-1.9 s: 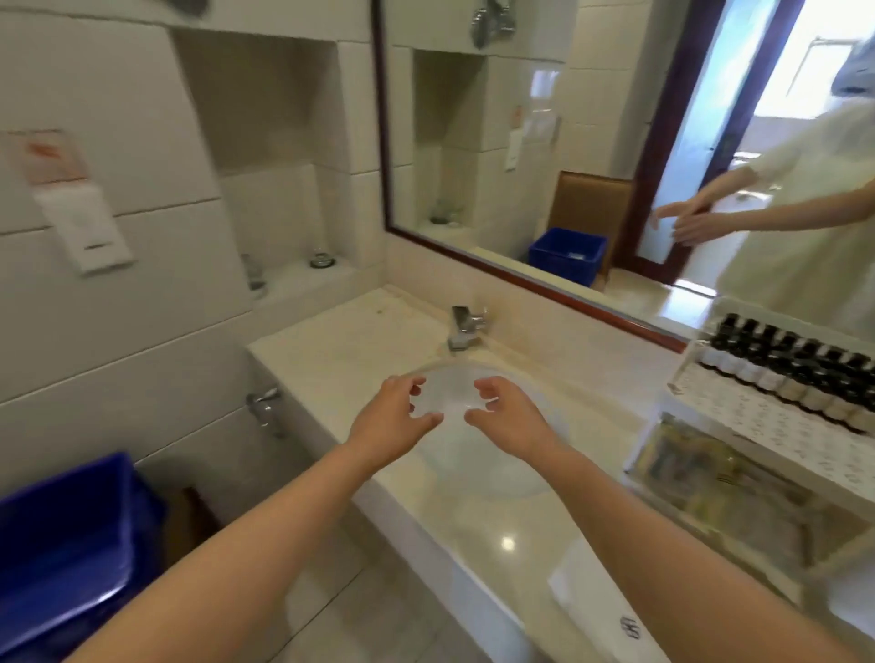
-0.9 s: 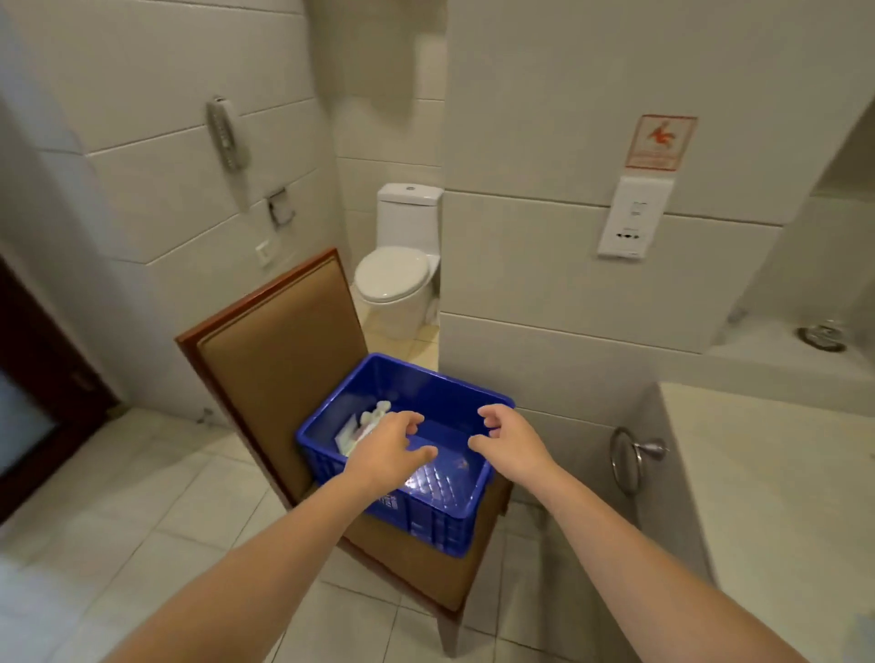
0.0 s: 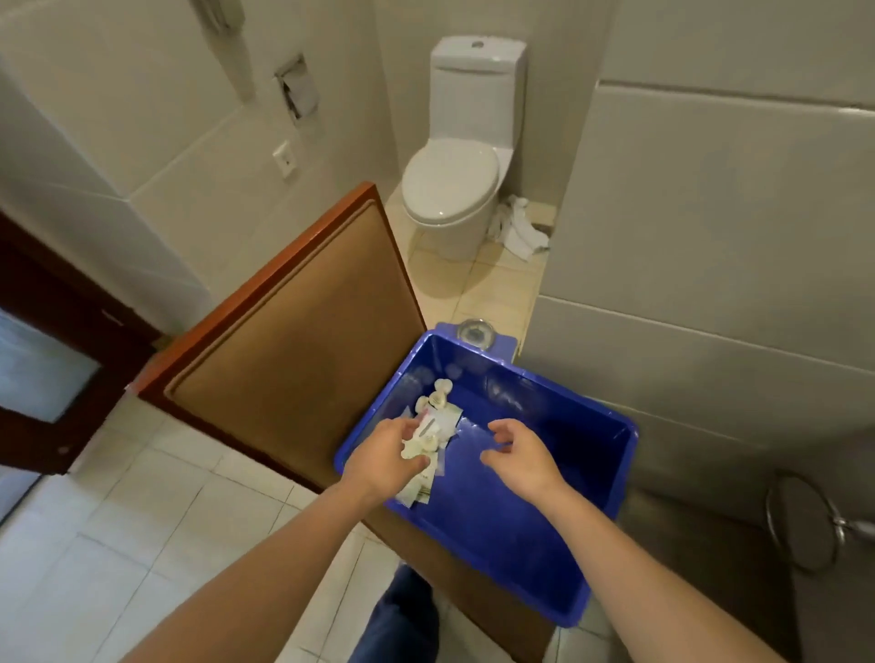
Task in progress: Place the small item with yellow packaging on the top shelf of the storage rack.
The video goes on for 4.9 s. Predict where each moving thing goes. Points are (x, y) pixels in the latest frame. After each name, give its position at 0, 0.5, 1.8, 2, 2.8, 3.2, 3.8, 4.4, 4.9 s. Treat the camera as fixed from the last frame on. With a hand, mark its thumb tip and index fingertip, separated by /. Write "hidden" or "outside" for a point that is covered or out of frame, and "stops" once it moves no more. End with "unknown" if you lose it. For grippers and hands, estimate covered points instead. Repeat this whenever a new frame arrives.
pale yellow sachet: (418, 472) (418, 472) (412, 480) (419, 476) (412, 465) (412, 451) (451, 427) (501, 411) (664, 530)
pale yellow sachet: hidden hidden hidden hidden (422, 484) (424, 467) (475, 437) (536, 461) outside
left hand: (429, 454)/(420, 418) (413, 451)/(411, 426) (403, 482)/(408, 454) (419, 498)/(420, 458) (403, 467)/(403, 462) (420, 454)/(415, 455) (464, 431)/(460, 429) (498, 428)/(501, 415) (644, 539)/(670, 530)
right hand: (483, 451)/(489, 423) (454, 452)/(467, 436) (417, 471)/(424, 475) (425, 462)/(429, 466) (432, 462)/(432, 463) (420, 469)/(422, 449) (475, 441)/(470, 424) (531, 469)/(541, 451) outside

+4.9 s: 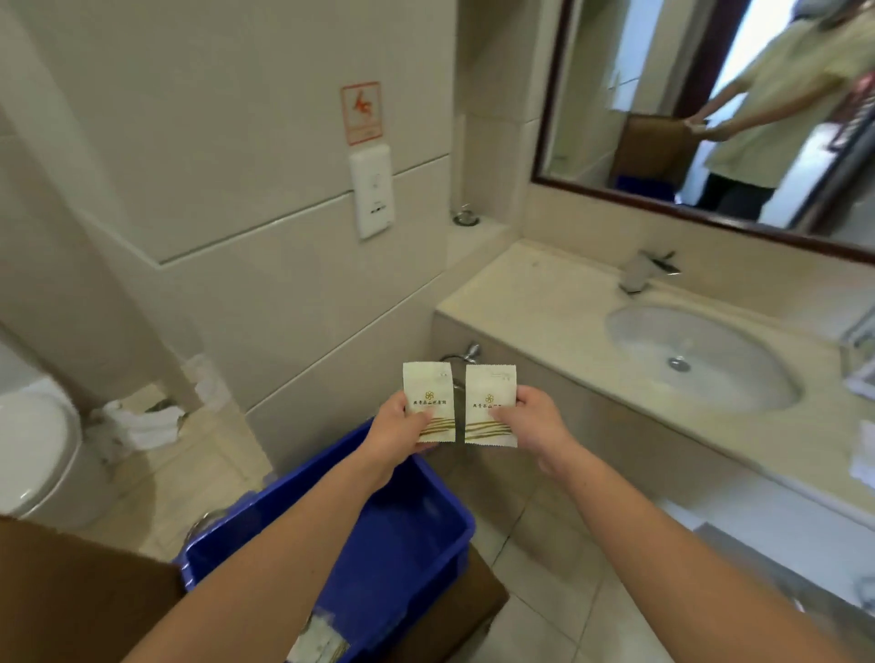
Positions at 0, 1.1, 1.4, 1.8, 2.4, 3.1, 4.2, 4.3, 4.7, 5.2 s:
pale yellow sachet: (429, 401) outside outside outside outside outside outside outside outside hidden
pale yellow sachet: (491, 403) outside outside outside outside outside outside outside hidden hidden
left hand: (430, 411)/(431, 398) outside outside outside outside outside outside outside (830, 265)/(817, 254) (687, 341)/(670, 330)
right hand: (494, 415)/(487, 403) outside outside outside outside outside outside outside (872, 256)/(862, 242) (719, 334)/(697, 317)

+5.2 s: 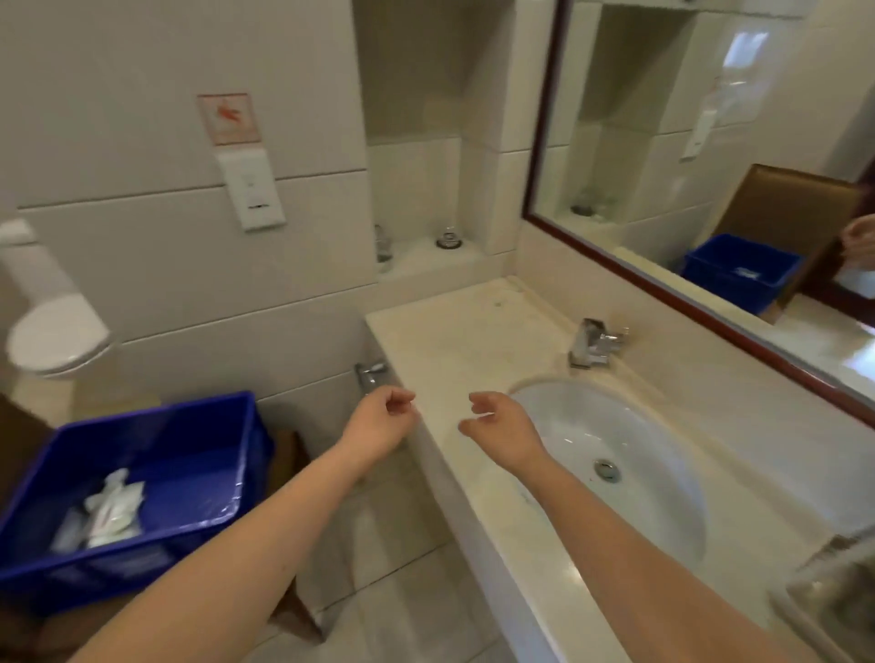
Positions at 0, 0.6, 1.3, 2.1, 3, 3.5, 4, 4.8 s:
pale yellow sachet: (115, 524) (115, 524) (115, 524) (115, 524) (98, 536) (103, 508) (100, 509) (89, 440)
pale yellow sachet: hidden hidden (132, 493) (132, 493) (132, 493) (131, 493) (133, 485) (132, 444)
left hand: (417, 417)/(414, 399) (88, 503)/(81, 485) (22, 480)/(13, 472) (105, 536)/(90, 540) (97, 534)/(110, 535) (102, 515)/(107, 512) (99, 515)/(105, 513) (92, 439)/(100, 438)
right hand: (461, 424)/(469, 398) (145, 488)/(166, 447) (77, 449)/(86, 435) (127, 520)/(134, 513) (135, 510)/(127, 512) (139, 487)/(135, 492) (141, 473)/(140, 476) (147, 429)/(142, 433)

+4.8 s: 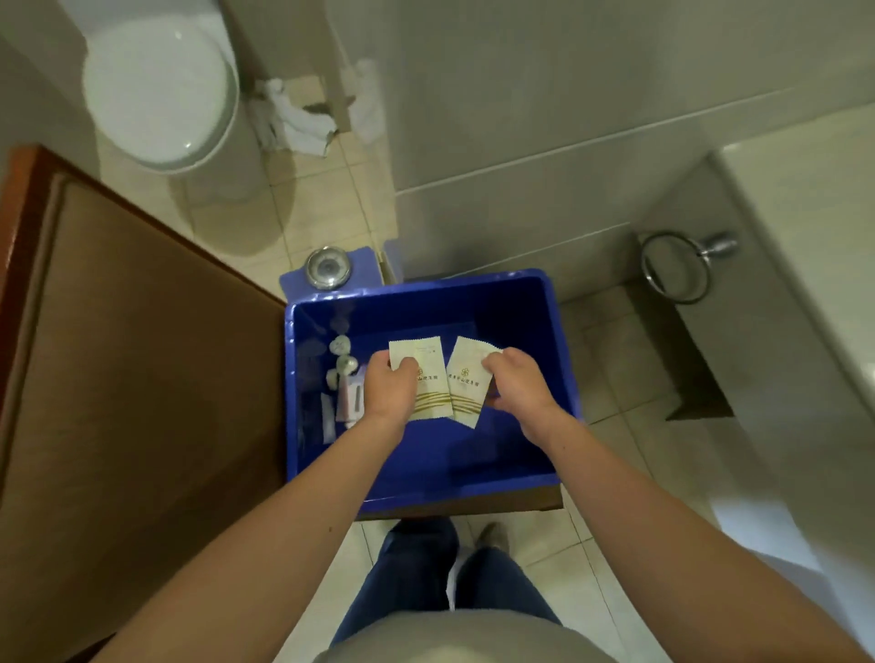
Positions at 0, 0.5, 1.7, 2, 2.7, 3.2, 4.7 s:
pale yellow sachet: (421, 377) (646, 413) outside outside outside outside outside
pale yellow sachet: (469, 380) (704, 446) outside outside outside outside outside
left hand: (407, 364)/(410, 358) (636, 386)/(637, 378) outside outside outside outside outside
right hand: (488, 362)/(486, 369) (700, 442)/(696, 424) outside outside outside outside outside

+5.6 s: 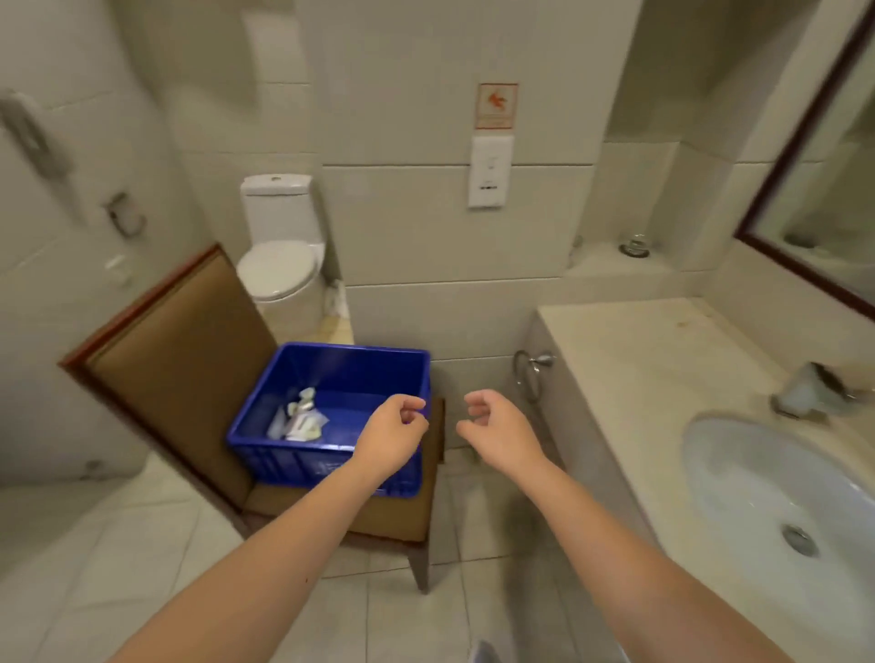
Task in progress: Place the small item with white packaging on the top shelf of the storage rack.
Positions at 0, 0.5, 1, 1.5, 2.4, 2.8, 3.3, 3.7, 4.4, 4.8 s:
clear packet with white and pink items: (304, 422) (304, 422) (304, 422) (304, 422) (304, 422) (301, 422) (302, 420) (297, 441) (300, 443) (317, 423)
clear packet with white and pink items: hidden hidden (275, 416) (275, 416) (275, 416) (275, 416) (275, 416) (275, 416) (284, 402) (311, 372)
left hand: (421, 416)/(422, 400) (308, 388)/(307, 379) (278, 381)/(274, 373) (260, 401)/(262, 393) (291, 419)/(287, 412) (296, 426)/(294, 423) (303, 416)/(293, 415) (293, 437)/(293, 437) (292, 441)/(292, 438) (310, 417)/(311, 416)
right hand: (459, 423)/(464, 397) (346, 375)/(347, 357) (314, 367)/(315, 357) (288, 391)/(296, 387) (303, 412)/(310, 405) (307, 417)/(313, 414) (310, 408)/(307, 408) (280, 411)/(288, 416) (288, 400)/(288, 404) (320, 370)/(317, 372)

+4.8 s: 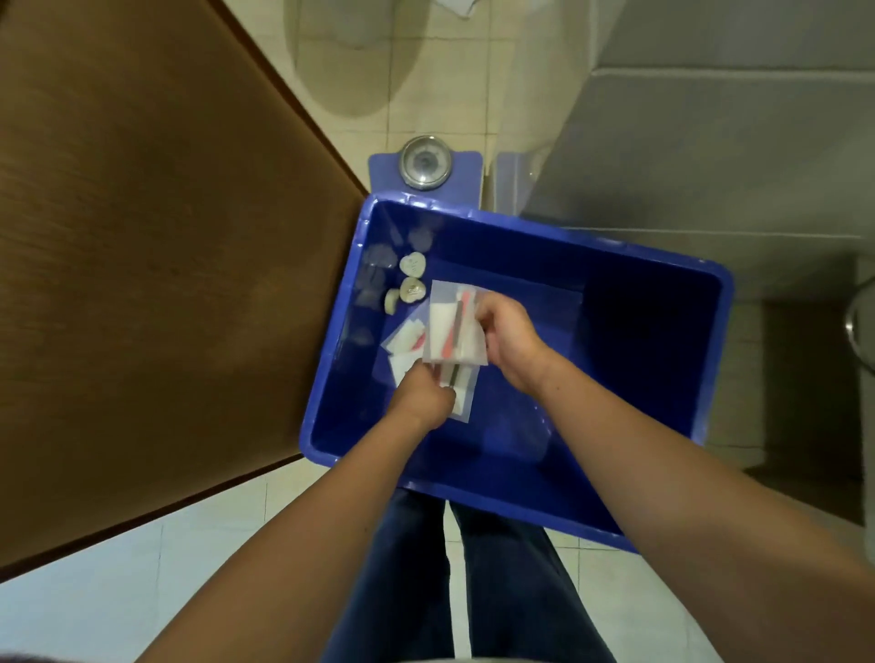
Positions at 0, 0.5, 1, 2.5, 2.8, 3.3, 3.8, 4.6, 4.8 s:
clear packet with white and pink items: (453, 383) (533, 376) (766, 422) hidden hidden hidden hidden hidden hidden
clear packet with white and pink items: (457, 324) (615, 369) outside hidden hidden hidden hidden hidden hidden
left hand: (447, 391)/(442, 368) (532, 395)/(539, 377) (760, 457)/(776, 407) unknown
right hand: (475, 322)/(465, 314) (618, 366)/(607, 339) outside unknown

